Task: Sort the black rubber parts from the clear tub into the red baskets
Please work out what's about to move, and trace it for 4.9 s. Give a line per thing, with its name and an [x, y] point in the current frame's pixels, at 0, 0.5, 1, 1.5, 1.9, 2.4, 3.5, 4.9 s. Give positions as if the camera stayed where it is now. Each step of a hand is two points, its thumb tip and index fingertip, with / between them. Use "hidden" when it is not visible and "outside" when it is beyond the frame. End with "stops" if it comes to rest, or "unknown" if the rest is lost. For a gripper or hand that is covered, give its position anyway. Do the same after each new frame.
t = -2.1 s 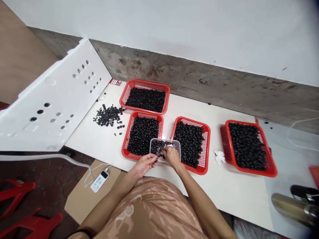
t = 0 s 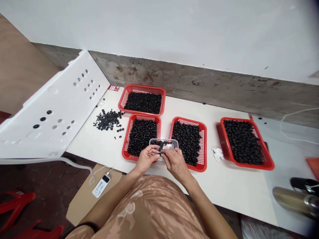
small black rubber part: [160, 152] [162, 155] [163, 156] [161, 156] [162, 160] [160, 159] [166, 160] [163, 158]
left hand: [161, 155]/[159, 147] [162, 156]/[160, 148] [162, 154]/[163, 156] [163, 155]/[162, 158] [162, 159]/[163, 162] [160, 160]/[162, 163] [167, 158]/[169, 161] [163, 158]/[166, 163]
right hand: [164, 154]/[161, 153] [164, 158]/[160, 152] [161, 157]/[161, 151] [160, 158]/[160, 153] [160, 163]/[159, 154] [163, 160]/[159, 157] [165, 163]/[161, 157] [166, 158]/[162, 157]

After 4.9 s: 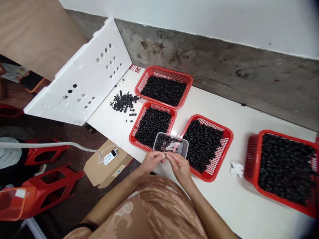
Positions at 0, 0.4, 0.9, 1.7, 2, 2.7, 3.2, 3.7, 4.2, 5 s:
small black rubber part: [164, 155] [167, 155] [169, 161] [170, 166] [171, 169] hidden hidden hidden hidden hidden
left hand: [165, 155]/[166, 161] [167, 154]/[168, 158] [171, 160]/[170, 168] [171, 170]/[171, 170] [171, 167]/[170, 171] [164, 146]/[165, 148] [166, 146]/[168, 146] [160, 147]/[160, 147] [162, 150]/[161, 142] [161, 155]/[162, 150]
right hand: [168, 156]/[164, 154] [165, 156]/[164, 153] [168, 162]/[166, 159] [169, 169]/[167, 162] [169, 168]/[166, 161] [193, 158]/[201, 150] [178, 149]/[176, 150] [167, 143]/[166, 143] [167, 145]/[164, 146] [162, 161]/[160, 152]

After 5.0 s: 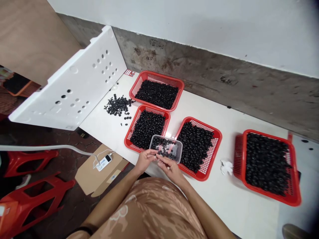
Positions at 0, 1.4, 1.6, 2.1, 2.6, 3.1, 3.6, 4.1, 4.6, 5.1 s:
left hand: [157, 157]/[158, 153] [156, 156]/[157, 151] [157, 156]/[157, 152] [157, 156]/[157, 152] [158, 157]/[158, 152] [160, 158]/[160, 152] [159, 158]/[159, 152] [160, 157]/[158, 151] [159, 154]/[157, 148] [163, 156]/[164, 160]
right hand: [158, 164]/[155, 155] [165, 154]/[162, 151] [164, 157]/[159, 151] [163, 158]/[157, 152] [165, 159]/[159, 151] [166, 159]/[160, 148] [163, 160]/[160, 150] [163, 159]/[159, 156] [159, 158]/[160, 150] [161, 157]/[160, 150]

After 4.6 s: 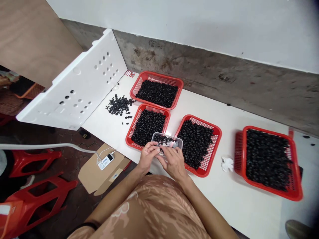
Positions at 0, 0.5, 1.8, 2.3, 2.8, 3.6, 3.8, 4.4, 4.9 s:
small black rubber part: hidden hidden hidden hidden hidden [153, 148] [153, 148] [162, 146] [162, 147]
left hand: [160, 149]/[157, 144] [163, 151]/[165, 155] [158, 147]/[160, 150] [164, 146]/[164, 150] [160, 146]/[160, 144] [154, 146]/[153, 145] [154, 146]/[153, 145] [159, 145]/[162, 145] [161, 144]/[161, 146]
right hand: [159, 154]/[160, 146] [161, 153]/[161, 146] [184, 152]/[182, 147] [177, 152]/[175, 151] [172, 145]/[170, 148] [159, 147]/[159, 148] [159, 146]/[160, 147] [163, 145]/[161, 148] [166, 147]/[163, 145]

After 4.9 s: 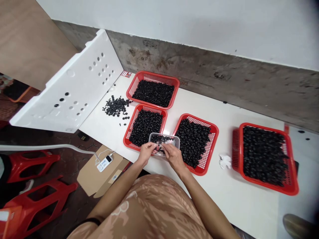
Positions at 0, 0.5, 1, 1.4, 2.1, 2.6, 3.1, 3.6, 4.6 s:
small black rubber part: [159, 147] [160, 148] [158, 149] [159, 152] [159, 161] [159, 163] [154, 160] [154, 156] [166, 152]
left hand: [158, 144]/[158, 146] [160, 149]/[159, 143] [156, 148]/[154, 146] [158, 154]/[158, 150] [158, 163]/[159, 159] [158, 164]/[159, 161] [155, 159]/[155, 158] [154, 155]/[155, 154] [164, 151]/[166, 151]
right hand: [163, 147]/[160, 145] [164, 149]/[160, 148] [162, 150]/[158, 149] [160, 154]/[159, 155] [159, 164]/[158, 159] [160, 163]/[159, 161] [159, 145]/[158, 146] [159, 145]/[159, 146] [171, 153]/[166, 149]

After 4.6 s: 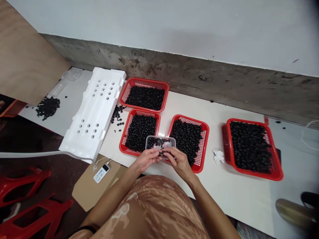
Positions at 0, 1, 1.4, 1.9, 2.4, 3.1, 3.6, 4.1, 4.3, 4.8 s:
left hand: [160, 153]/[162, 152] [159, 152]/[161, 150] [160, 151]/[162, 153] [161, 157]/[162, 160] [161, 156]/[163, 158] [159, 144]/[158, 147] [157, 144]/[159, 145] [152, 147]/[151, 148] [152, 150]/[150, 148] [154, 152]/[153, 149]
right hand: [167, 153]/[162, 151] [161, 155]/[160, 147] [158, 154]/[158, 147] [158, 160]/[158, 153] [166, 159]/[165, 154] [168, 152]/[166, 152] [160, 148]/[160, 150] [159, 147]/[159, 149] [158, 148]/[158, 148] [156, 152]/[155, 153]

